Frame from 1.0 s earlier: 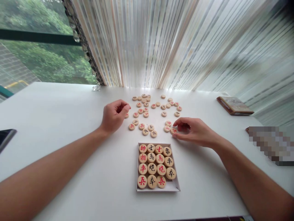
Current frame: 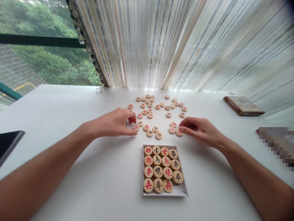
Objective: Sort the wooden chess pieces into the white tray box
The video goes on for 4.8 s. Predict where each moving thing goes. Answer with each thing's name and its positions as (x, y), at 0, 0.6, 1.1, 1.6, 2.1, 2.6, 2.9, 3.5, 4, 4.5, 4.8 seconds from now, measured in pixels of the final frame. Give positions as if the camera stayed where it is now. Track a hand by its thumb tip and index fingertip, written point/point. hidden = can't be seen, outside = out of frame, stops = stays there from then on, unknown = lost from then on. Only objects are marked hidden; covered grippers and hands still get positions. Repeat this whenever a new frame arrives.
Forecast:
round wooden chess piece with red 兵: (136, 128) (146, 128) (169, 144) (172, 141) (173, 144) (173, 145) (172, 142) (172, 142) (176, 148) (174, 146) (175, 148)
left hand: (137, 133)/(134, 126) (146, 132)/(145, 130) (170, 150)/(169, 145) (178, 145)/(175, 143) (179, 150)/(179, 144) (178, 150)/(179, 142) (178, 146)/(181, 138) (176, 149)/(178, 132) (175, 155)/(181, 143) (177, 154)/(182, 140) (178, 156)/(183, 144)
right hand: (178, 128)/(180, 130) (181, 123)/(183, 127) (170, 145)/(169, 152) (172, 146)/(170, 148) (172, 149)/(173, 146) (170, 151)/(172, 146) (173, 146)/(171, 144) (175, 147)/(171, 139) (171, 162)/(174, 148) (174, 148)/(171, 147) (171, 159)/(174, 150)

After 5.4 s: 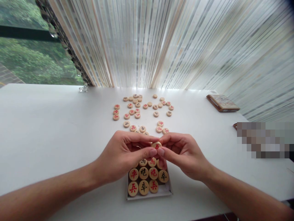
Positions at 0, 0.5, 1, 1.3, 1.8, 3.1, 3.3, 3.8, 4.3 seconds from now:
round wooden chess piece with red 兵: (157, 147) (155, 143) (156, 143) (156, 144) (156, 144) (158, 151) (160, 154) stops
left hand: (160, 152)/(164, 141) (159, 145)/(157, 136) (158, 154)/(159, 138) (156, 151)/(157, 139) (157, 151)/(161, 139) (159, 158)/(163, 148) (159, 159)/(165, 151) (160, 160)/(165, 151) (160, 161)/(168, 149)
right hand: (154, 160)/(156, 150) (154, 159)/(158, 141) (156, 155)/(157, 139) (157, 153)/(158, 140) (156, 153)/(156, 142) (156, 161)/(160, 161) (153, 163)/(163, 164) (156, 171)/(164, 165) (164, 148)/(164, 165)

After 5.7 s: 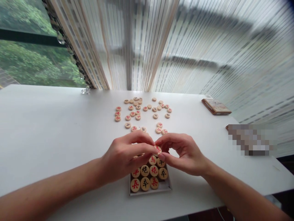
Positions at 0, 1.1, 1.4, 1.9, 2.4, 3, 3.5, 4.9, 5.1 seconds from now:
round wooden chess piece with red 兵: (157, 150) (164, 175) (159, 181) (156, 184) stops
left hand: (153, 154)/(158, 155) (137, 133)/(143, 133) (138, 134)/(144, 134) (139, 135)/(144, 135) (139, 135)/(144, 135) (132, 124)/(136, 123) (123, 115)/(118, 124) (126, 119)/(116, 129) (126, 119)/(115, 129)
right hand: (157, 156)/(155, 150) (168, 181)/(162, 177) (162, 188)/(156, 183) (160, 189)/(154, 186) (159, 186)/(153, 189) (166, 126)/(163, 128) (172, 114)/(170, 115) (170, 115)/(167, 118) (169, 115)/(167, 118)

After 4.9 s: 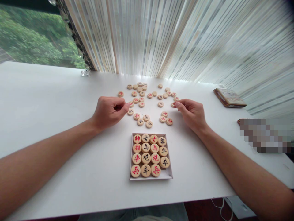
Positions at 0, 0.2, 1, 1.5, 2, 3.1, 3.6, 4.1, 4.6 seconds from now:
left hand: (128, 104)/(116, 114) (128, 104)/(116, 114) (128, 105)/(117, 113) (128, 105)/(117, 114) (128, 105)/(115, 114) (135, 118)/(137, 114) (134, 115)/(135, 112) (119, 100)/(123, 99) (110, 94)/(115, 91)
right hand: (176, 103)/(173, 106) (176, 103)/(173, 106) (175, 102)/(173, 107) (174, 104)/(174, 110) (166, 126)/(172, 119) (168, 126)/(171, 121) (169, 124)/(171, 121) (169, 124)/(170, 120) (169, 120)/(171, 119)

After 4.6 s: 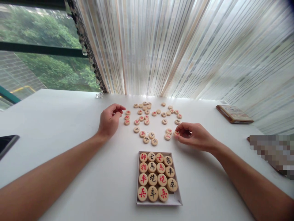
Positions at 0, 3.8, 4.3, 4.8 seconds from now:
round wooden chess piece with red 兵: (177, 134) hidden hidden (149, 135)

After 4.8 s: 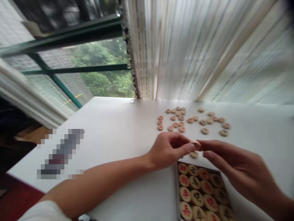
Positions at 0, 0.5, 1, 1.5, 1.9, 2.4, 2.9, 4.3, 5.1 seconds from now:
round wooden chess piece with red 兵: (196, 144) (201, 149) (204, 147) (203, 145) (203, 146) (207, 153) (206, 150) (204, 148) (206, 153)
left hand: (205, 150)/(198, 148) (205, 149)/(205, 153) (204, 151)/(206, 145) (204, 149)/(205, 142) (206, 153)/(205, 143) (204, 159)/(214, 150) (203, 156)/(207, 144) (205, 155)/(205, 143) (208, 163)/(211, 149)

